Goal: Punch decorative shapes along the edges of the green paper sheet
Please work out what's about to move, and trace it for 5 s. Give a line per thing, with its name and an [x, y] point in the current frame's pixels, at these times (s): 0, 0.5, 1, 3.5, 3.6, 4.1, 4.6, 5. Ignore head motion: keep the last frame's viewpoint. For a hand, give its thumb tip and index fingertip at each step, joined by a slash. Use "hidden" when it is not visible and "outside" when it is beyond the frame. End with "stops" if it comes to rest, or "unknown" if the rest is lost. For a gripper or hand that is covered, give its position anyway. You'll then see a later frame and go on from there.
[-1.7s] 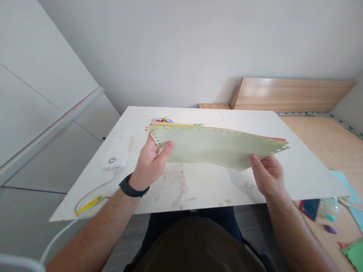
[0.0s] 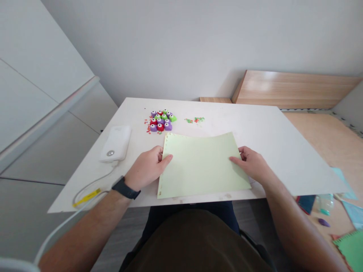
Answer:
light green paper sheet with punched edges: [202, 165] [202, 165] [210, 157] [197, 181] [197, 182] [199, 180] stops
small purple craft punch: [168, 126] [168, 126] [168, 126] [187, 120] [196, 122] [209, 127] [209, 130] [206, 133]
left hand: [172, 156]/[166, 159] [168, 157]/[165, 154] [167, 157]/[165, 154] [186, 141]/[187, 144] [186, 141]/[187, 143] [192, 138]/[191, 139] stops
right hand: [233, 157]/[236, 156] [236, 157]/[240, 159] [246, 149]/[246, 152] [187, 121]/[190, 117] [195, 124]/[199, 119] [213, 125]/[214, 125] [209, 132]/[208, 126] [206, 136]/[203, 130]

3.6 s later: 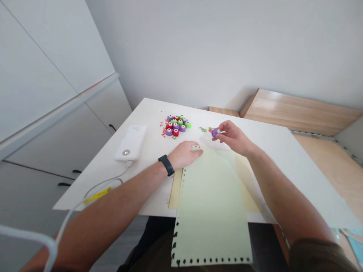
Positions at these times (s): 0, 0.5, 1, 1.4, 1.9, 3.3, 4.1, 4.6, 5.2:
small purple craft punch: [216, 133] [232, 140] [230, 143] [225, 146] [226, 146] [227, 147] [225, 149] [224, 150] [224, 151]
left hand: [204, 150]/[203, 152] [211, 149]/[208, 149] stops
right hand: [216, 135]/[220, 130] [236, 139]/[235, 139] [229, 145]/[227, 138] [225, 148]/[221, 142] [224, 149]/[221, 142] [225, 150]/[221, 143] [224, 153]/[220, 145] [224, 155]/[218, 147] [223, 156]/[219, 150]

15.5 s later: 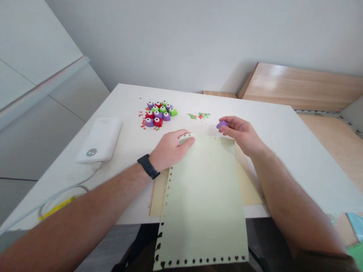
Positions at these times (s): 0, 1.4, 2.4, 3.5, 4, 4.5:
small purple craft punch: [222, 125] [213, 124] [222, 117] [232, 127] [229, 124] [222, 129]
right hand: [220, 129]/[220, 122] [213, 127]/[208, 119] [218, 121]/[218, 111] [232, 117]/[227, 123] [230, 122]/[224, 118] [223, 130]/[218, 125]

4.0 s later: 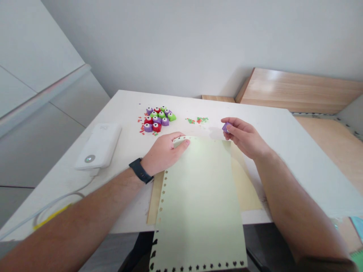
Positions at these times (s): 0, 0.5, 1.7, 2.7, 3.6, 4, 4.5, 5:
small purple craft punch: [227, 128] [219, 134] [220, 135] [218, 139] [218, 140] stops
right hand: [227, 126]/[222, 122] [221, 134]/[216, 129] [222, 135]/[217, 131] [218, 143]/[212, 137] [218, 145]/[213, 138] [217, 145]/[212, 139] stops

